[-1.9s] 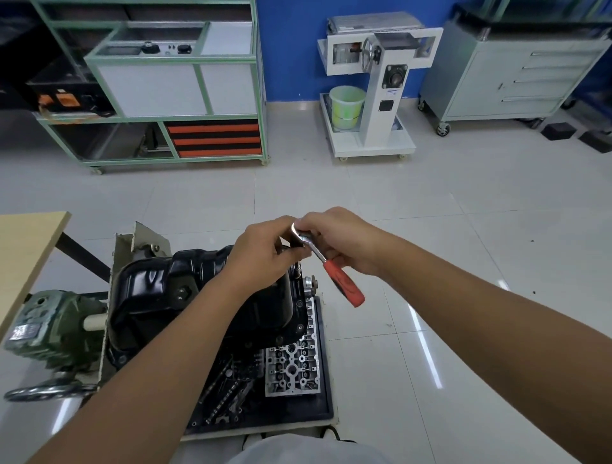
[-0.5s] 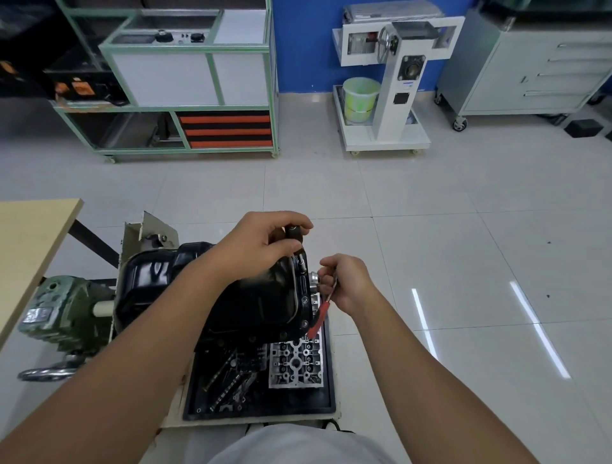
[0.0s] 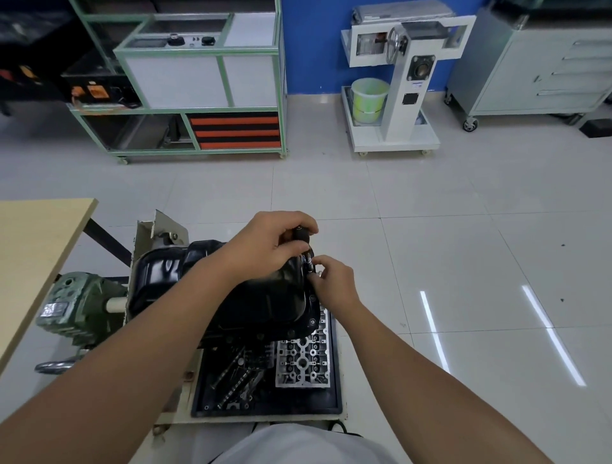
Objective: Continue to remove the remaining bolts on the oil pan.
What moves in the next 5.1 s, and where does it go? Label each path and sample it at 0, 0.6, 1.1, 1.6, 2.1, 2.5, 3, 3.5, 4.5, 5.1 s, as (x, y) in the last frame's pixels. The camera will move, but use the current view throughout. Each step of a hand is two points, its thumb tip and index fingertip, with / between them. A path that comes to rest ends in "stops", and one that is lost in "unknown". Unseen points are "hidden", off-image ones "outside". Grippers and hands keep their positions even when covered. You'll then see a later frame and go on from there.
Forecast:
red-handled ratchet wrench: hidden hidden hidden hidden (365, 290) (366, 292) (365, 286) (321, 272) hidden (370, 287)
black-handled socket driver: (305, 251) (305, 251) (223, 278) (126, 310) (131, 314) (128, 317) (126, 318) (125, 318) (105, 346) (106, 328)
left hand: (304, 245)/(314, 232) (315, 235)/(307, 225) (247, 257)/(237, 232) (260, 288)/(242, 238) (255, 284)/(232, 240) (255, 283)/(234, 240) (254, 283)/(233, 242) (255, 282)/(234, 242) (240, 314)/(225, 239) (237, 309)/(225, 232)
right hand: (310, 274)/(306, 267) (311, 272)/(309, 268) (310, 270)/(305, 263) (309, 271)/(311, 267) (311, 269)/(307, 267) (312, 268)/(312, 268) (314, 271)/(307, 271) (316, 270)/(306, 262) (309, 268)/(311, 266) (317, 270)/(320, 274)

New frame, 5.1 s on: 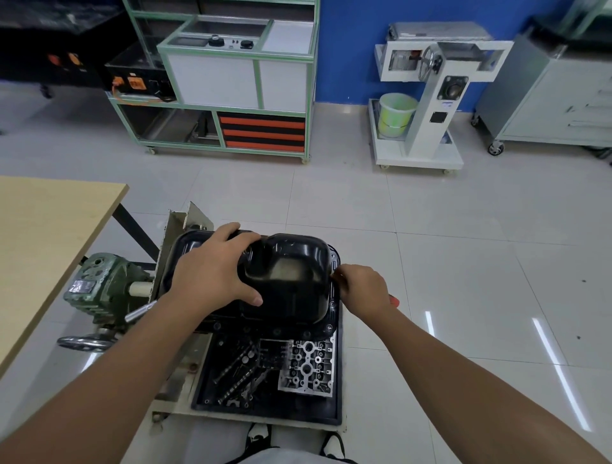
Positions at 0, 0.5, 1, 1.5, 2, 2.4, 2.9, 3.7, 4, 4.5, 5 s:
red-handled ratchet wrench: (392, 300) (393, 298) (393, 297) (393, 298) (395, 295) (393, 292) (393, 284) hidden hidden hidden hidden
right hand: (341, 277)/(343, 282) (339, 280)/(332, 280) (344, 282)/(333, 279) (339, 277)/(331, 272) (339, 275)/(329, 272) (344, 279)/(333, 277) (341, 277)/(333, 276) (332, 277)/(331, 272) stops

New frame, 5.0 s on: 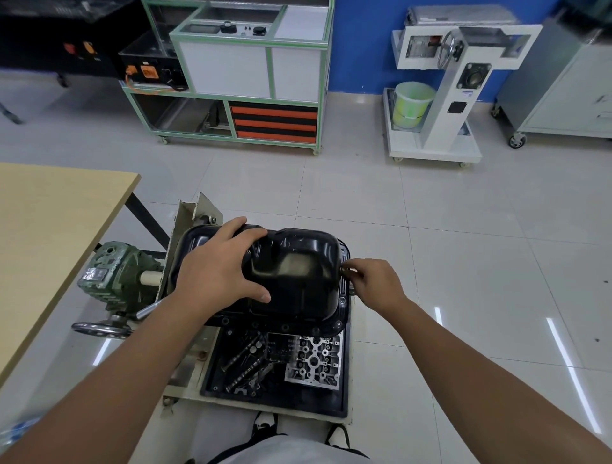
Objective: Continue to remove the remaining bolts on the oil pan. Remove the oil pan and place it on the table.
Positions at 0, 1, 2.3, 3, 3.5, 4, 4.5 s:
red-handled ratchet wrench: hidden hidden (361, 339) (350, 352) (351, 332) (367, 257) (205, 191)
black-handled socket driver: (150, 309) (150, 312) hidden (154, 359) (152, 337) (161, 264) outside
black oil pan: (258, 277) (259, 278) (265, 278) (259, 284) (271, 267) (277, 187) (101, 149)
left hand: (275, 302)/(267, 225) (276, 301)/(268, 224) (267, 275)/(252, 214) (198, 256)/(189, 279) (214, 259)/(203, 229) (206, 190)/(205, 170) (10, 162)/(19, 154)
right hand: (347, 270)/(340, 267) (342, 272)/(341, 271) (371, 269)/(364, 288) (349, 305)/(334, 272) (358, 285)/(362, 283) (381, 203)/(366, 198) (202, 137)/(169, 130)

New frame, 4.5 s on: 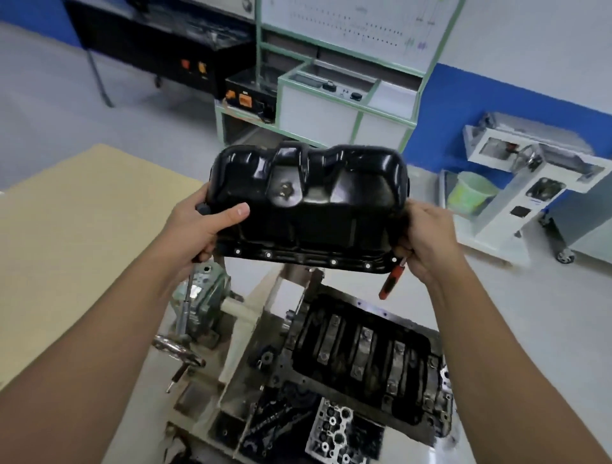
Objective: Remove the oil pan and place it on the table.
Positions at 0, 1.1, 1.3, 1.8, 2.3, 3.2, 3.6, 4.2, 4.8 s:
red-handled ratchet wrench: (395, 276) (122, 273) (125, 278) (117, 290) outside (21, 347) (46, 340) (44, 348) (29, 349)
black-handled socket driver: (189, 285) outside outside outside outside outside outside outside (19, 320)
black oil pan: (306, 206) (43, 256) (53, 261) (58, 263) stops
left hand: (245, 204)/(235, 190) outside outside outside outside outside outside outside (18, 327)/(16, 319)
right hand: (399, 222)/(391, 215) (121, 240)/(109, 240) (128, 246)/(120, 242) (136, 263)/(127, 260) outside outside outside (38, 312)/(32, 319) (39, 315)/(35, 323)

